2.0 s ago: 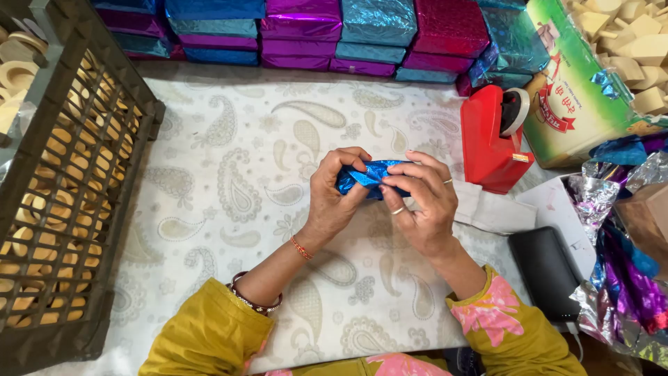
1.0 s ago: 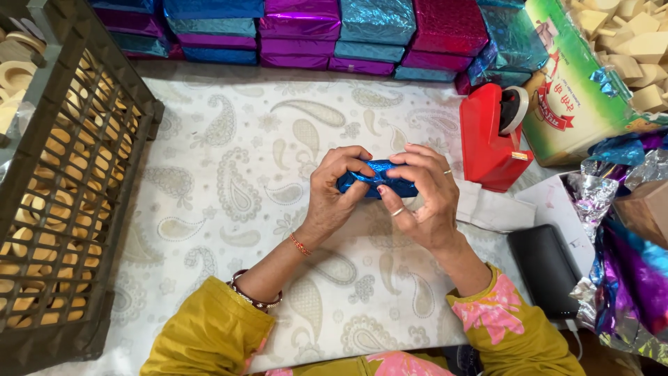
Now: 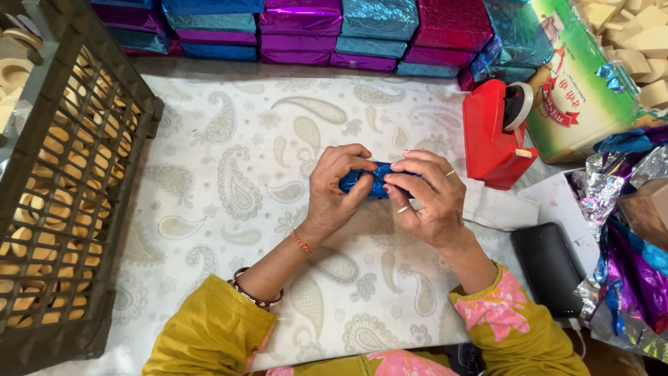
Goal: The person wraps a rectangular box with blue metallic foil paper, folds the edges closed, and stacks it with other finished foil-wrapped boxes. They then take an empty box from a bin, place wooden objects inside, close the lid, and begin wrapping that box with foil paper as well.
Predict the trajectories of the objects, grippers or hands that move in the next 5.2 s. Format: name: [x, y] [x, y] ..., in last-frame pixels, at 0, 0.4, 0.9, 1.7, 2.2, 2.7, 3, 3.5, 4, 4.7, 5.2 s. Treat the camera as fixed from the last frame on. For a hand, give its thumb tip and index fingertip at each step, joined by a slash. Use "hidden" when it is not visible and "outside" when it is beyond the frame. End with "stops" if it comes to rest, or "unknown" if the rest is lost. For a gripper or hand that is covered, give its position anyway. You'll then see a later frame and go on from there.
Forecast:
blue foil-wrapped box: [378, 180] [378, 178] [378, 170] [383, 168] stops
left hand: [367, 175]/[370, 169] [370, 174]/[372, 152] [381, 187]/[375, 159] [378, 182]/[376, 163] [380, 182]/[378, 161] [383, 182]/[385, 167] stops
right hand: [386, 184]/[391, 177] [376, 199]/[391, 172] [381, 188]/[386, 170] [413, 177]/[429, 149] [386, 181]/[391, 163] [404, 177]/[415, 160] [523, 128]/[522, 127] [534, 136]/[535, 135] [519, 140]/[519, 140] [522, 150]/[519, 149] [518, 157]/[531, 153]

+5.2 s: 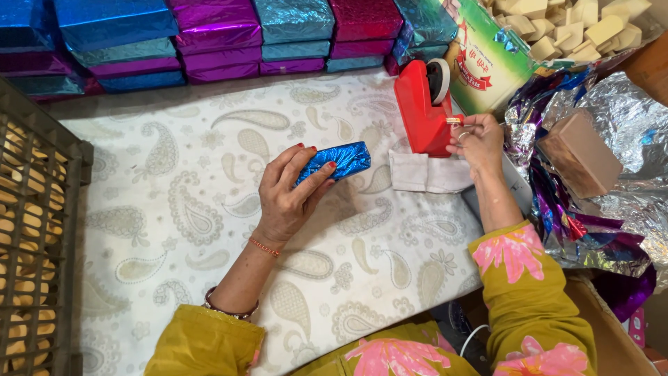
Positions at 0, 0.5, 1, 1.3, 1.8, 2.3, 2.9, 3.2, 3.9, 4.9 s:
blue foil-wrapped box: [332, 162] [331, 162] [331, 163] [332, 163] [333, 163] [333, 160] [334, 167] [332, 168] [329, 164] [313, 147]
left hand: [334, 180]/[333, 165] [334, 181]/[332, 165] [333, 182]/[333, 167] [333, 182]/[332, 166] [334, 181]/[332, 165] [334, 177]/[334, 162] [337, 187]/[341, 173] [341, 190]/[346, 176] [344, 191]/[349, 175] [317, 164]/[310, 148]
right hand: [454, 128]/[463, 122] [473, 122]/[461, 132] [455, 128]/[453, 134] [459, 130]/[458, 135] [457, 132]/[455, 139] [455, 137]/[452, 142] [361, 171]/[361, 177] [361, 175]/[362, 181] [364, 176]/[370, 186] [351, 154]/[350, 117]

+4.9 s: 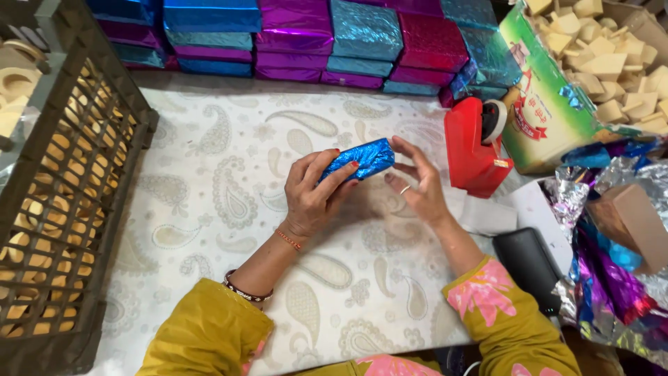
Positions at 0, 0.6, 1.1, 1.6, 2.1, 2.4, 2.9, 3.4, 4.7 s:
blue foil-wrapped box: [357, 162] [360, 171] [381, 148] [368, 155] [354, 144] [354, 144] [351, 144] [355, 139] outside
left hand: [357, 179]/[355, 163] [351, 184]/[340, 159] [334, 164]/[339, 163] [339, 172]/[330, 157] [326, 163]/[316, 144] [326, 161]/[313, 142] [330, 167]/[312, 144] [325, 158]/[317, 140] [318, 154]/[319, 152]
right hand: [389, 176]/[396, 140] [373, 191]/[379, 159] [390, 175]/[394, 161] [365, 189]/[366, 177] [411, 152]/[404, 140] [395, 159]/[386, 151] [393, 160]/[383, 152] [394, 160]/[386, 149] outside

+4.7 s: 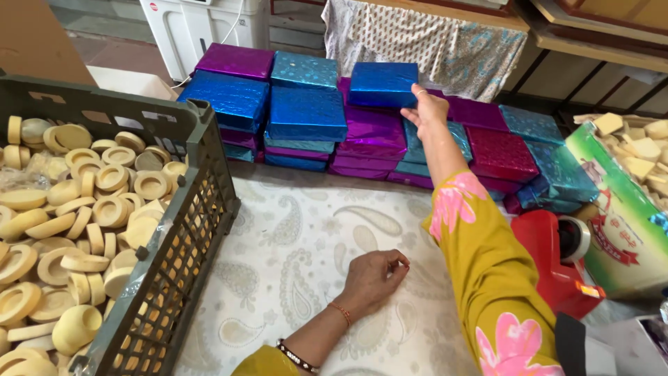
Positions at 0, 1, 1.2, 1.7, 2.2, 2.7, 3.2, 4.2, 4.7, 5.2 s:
left hand: [404, 269]/[405, 265] [407, 264]/[407, 259] [405, 264]/[406, 261] [408, 264]/[410, 261] [408, 266]/[410, 261] [406, 265]/[406, 261] [403, 267]/[405, 264] [407, 283]/[407, 274] [409, 287]/[410, 281] [413, 293]/[413, 290]
right hand: [414, 85]/[413, 91] [330, 133]/[346, 114] [325, 129]/[344, 110] [414, 247]/[413, 232] [433, 297]/[432, 272] [437, 301]/[437, 279] [436, 304]/[437, 282] stops

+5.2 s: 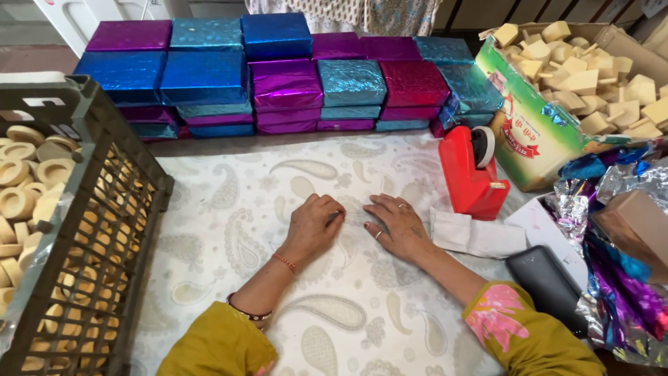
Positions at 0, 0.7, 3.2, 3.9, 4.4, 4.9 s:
left hand: [341, 217]/[341, 215] [341, 217]/[343, 214] [301, 218]/[302, 217] [312, 218]/[312, 215] [307, 218]/[307, 217] [305, 219]/[307, 217]
right hand: [367, 227]/[366, 207] [364, 226]/[366, 208] outside outside outside outside

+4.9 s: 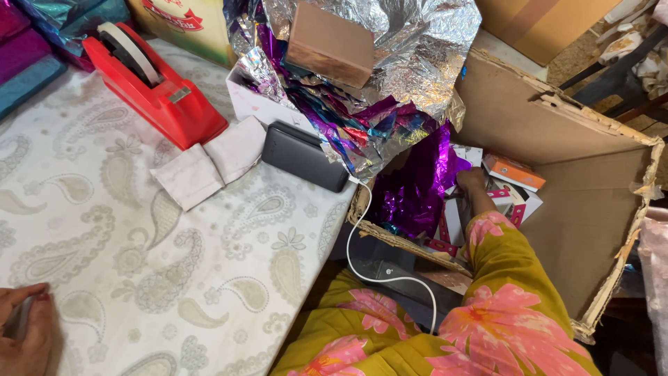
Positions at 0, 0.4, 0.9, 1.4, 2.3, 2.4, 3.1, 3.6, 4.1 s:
white and pink printed cardboard box: [467, 163] [467, 159] [470, 160] [470, 160] [468, 160] [468, 159] [468, 159] [469, 143] outside
left hand: [42, 308]/[43, 303] [49, 301]/[43, 297] [57, 304]/[50, 301] [61, 305]/[52, 301] [49, 301]/[42, 293] [50, 301]/[43, 294] [50, 302]/[45, 293] [51, 294]/[48, 291] [36, 309]/[36, 303]
right hand: [462, 174]/[463, 174] [456, 168]/[461, 172] [460, 161]/[461, 169] [456, 165]/[462, 166] [453, 160]/[457, 162] [452, 162]/[455, 162] [443, 167]/[450, 167] [462, 143]/[473, 148] [487, 66]/[537, 32]

